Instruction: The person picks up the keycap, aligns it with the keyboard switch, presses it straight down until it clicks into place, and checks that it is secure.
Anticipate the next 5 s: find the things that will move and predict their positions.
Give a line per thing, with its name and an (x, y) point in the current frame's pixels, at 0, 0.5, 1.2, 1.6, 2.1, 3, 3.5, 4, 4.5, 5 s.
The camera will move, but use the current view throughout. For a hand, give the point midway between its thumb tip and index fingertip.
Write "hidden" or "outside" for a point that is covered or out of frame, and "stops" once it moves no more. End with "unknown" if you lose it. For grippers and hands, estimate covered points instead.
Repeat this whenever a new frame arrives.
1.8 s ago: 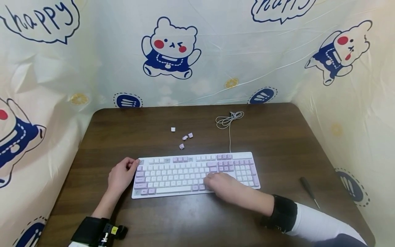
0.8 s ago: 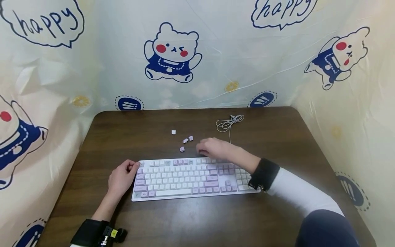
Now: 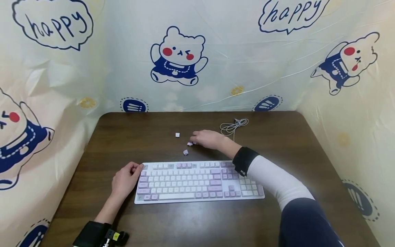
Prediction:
purple keycap: (196, 144) (197, 146) (195, 161) (195, 163) stops
left hand: (135, 168) (134, 167) (134, 167) (134, 167) (134, 167) (134, 167) (134, 169) (134, 169) (134, 170) (138, 157)
right hand: (189, 143) (192, 146) (189, 163) (189, 165) (188, 166) (189, 166) (214, 157) (245, 159) stops

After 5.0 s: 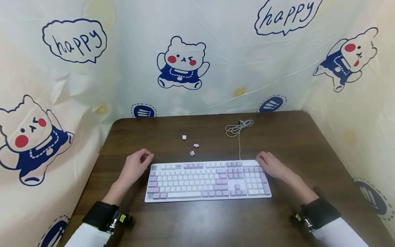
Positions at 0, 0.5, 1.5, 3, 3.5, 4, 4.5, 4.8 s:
white keycap: (184, 137) (184, 137) (181, 140) (179, 165) stops
left hand: (148, 157) (171, 142) (176, 141) (175, 168) (174, 168) (174, 169) (174, 167) (175, 161)

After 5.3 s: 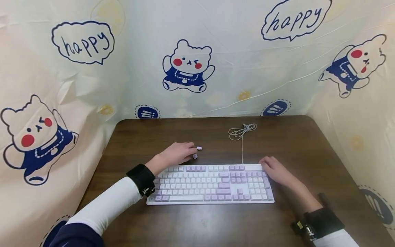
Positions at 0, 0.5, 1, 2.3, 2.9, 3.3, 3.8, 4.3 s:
purple keycap: (195, 156) (195, 157) hidden (156, 168) stops
left hand: (189, 157) (190, 159) (183, 158) (150, 169) (151, 170) (151, 171) (152, 169) (158, 160)

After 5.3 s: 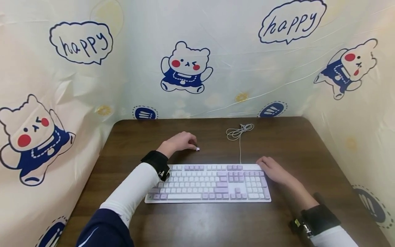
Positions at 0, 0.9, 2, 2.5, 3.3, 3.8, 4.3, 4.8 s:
purple keycap: (197, 149) (197, 151) (151, 183) (148, 195) stops
left hand: (191, 148) (192, 152) (146, 184) (142, 198) stops

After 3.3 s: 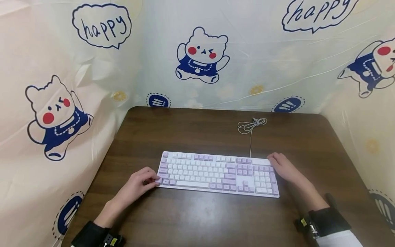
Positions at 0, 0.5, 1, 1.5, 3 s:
left hand: (153, 185) (154, 184) (154, 185) (153, 186) (156, 177)
right hand: (263, 159) (263, 159) (263, 158) (263, 158) (270, 152)

